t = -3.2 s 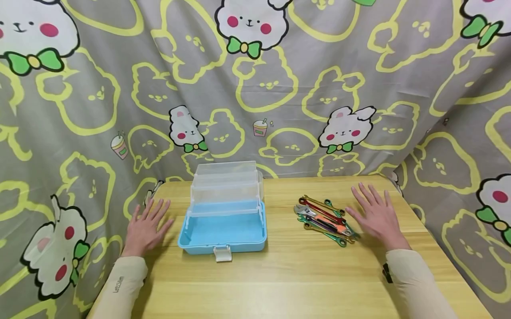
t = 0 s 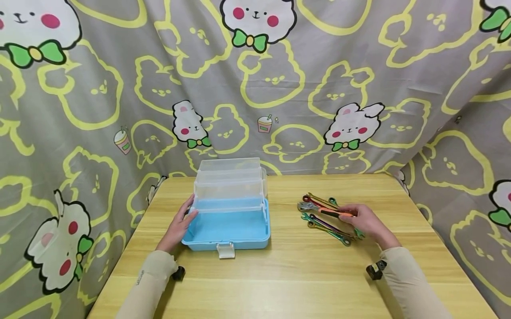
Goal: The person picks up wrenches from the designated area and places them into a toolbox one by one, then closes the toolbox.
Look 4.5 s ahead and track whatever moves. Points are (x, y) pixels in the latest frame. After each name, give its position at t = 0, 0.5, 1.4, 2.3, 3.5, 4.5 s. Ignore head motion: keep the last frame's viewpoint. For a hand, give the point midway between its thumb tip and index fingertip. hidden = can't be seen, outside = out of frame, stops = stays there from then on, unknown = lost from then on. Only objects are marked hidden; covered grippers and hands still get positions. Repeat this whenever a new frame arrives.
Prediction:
adjustable wrench with orange and black handle: (326, 212) (326, 207) (318, 199) (288, 196) (267, 198) (257, 198)
right hand: (340, 215) (341, 208) (337, 201) (306, 196) (281, 198) (268, 198)

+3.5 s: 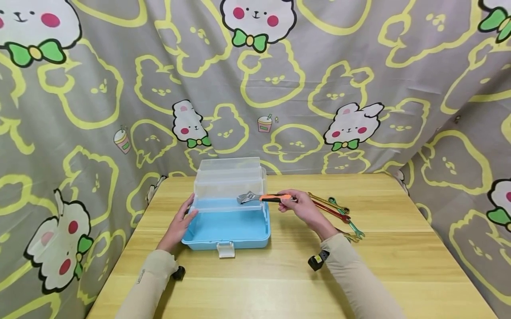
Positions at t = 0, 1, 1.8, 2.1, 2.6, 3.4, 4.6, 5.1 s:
adjustable wrench with orange and black handle: (267, 198) (257, 198) (249, 196) (245, 196) (241, 195) (236, 195) (231, 195) (229, 196)
right hand: (281, 197) (268, 198) (259, 195) (257, 196) (252, 196) (253, 197) (249, 199) (248, 200)

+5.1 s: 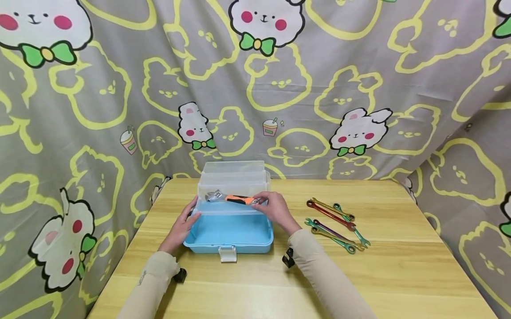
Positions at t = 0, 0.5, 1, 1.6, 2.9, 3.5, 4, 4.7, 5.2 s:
right hand: (251, 204) (251, 204) (251, 204) (252, 204) (261, 201) (319, 204) (350, 222) (352, 228) (353, 226)

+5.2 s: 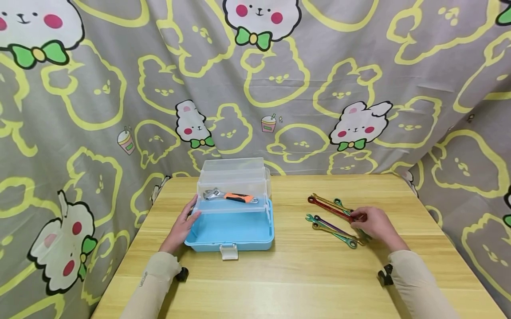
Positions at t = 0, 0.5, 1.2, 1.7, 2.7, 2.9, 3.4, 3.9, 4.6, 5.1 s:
red combination wrench: (332, 208) (333, 206) (331, 203) (332, 203) (328, 198) (326, 197) (323, 195) (319, 194) (299, 194) (283, 194)
right hand: (354, 222) (351, 213) (345, 208) (344, 203) (345, 200) (345, 200) (343, 199) (339, 200) (320, 199) (301, 195)

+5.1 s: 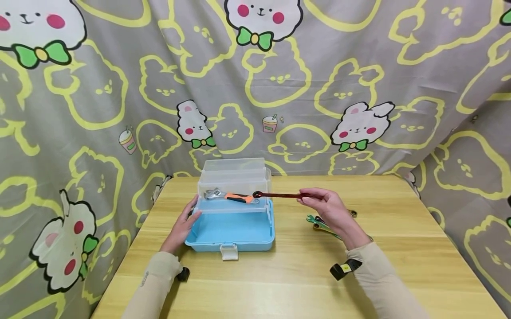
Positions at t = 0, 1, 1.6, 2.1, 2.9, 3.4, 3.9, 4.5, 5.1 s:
red combination wrench: (283, 195) (259, 197) (255, 199) (254, 201) (246, 201) (243, 201) (241, 200) (237, 201) (236, 202)
right hand: (302, 195) (277, 195) (272, 199) (269, 200) (261, 201) (260, 202) (258, 201) (253, 203) (253, 204)

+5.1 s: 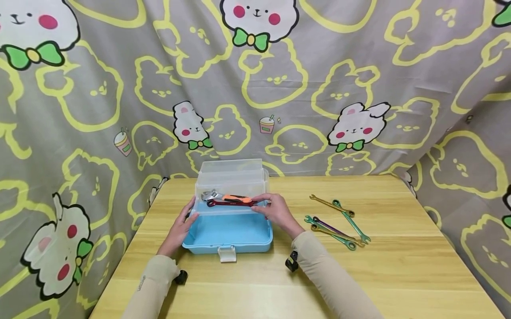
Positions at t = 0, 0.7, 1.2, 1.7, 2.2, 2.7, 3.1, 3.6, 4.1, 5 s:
right hand: (251, 206) (250, 208) (251, 208) (251, 208) (267, 201) (322, 202) (348, 210) (350, 216) (352, 211) (344, 208)

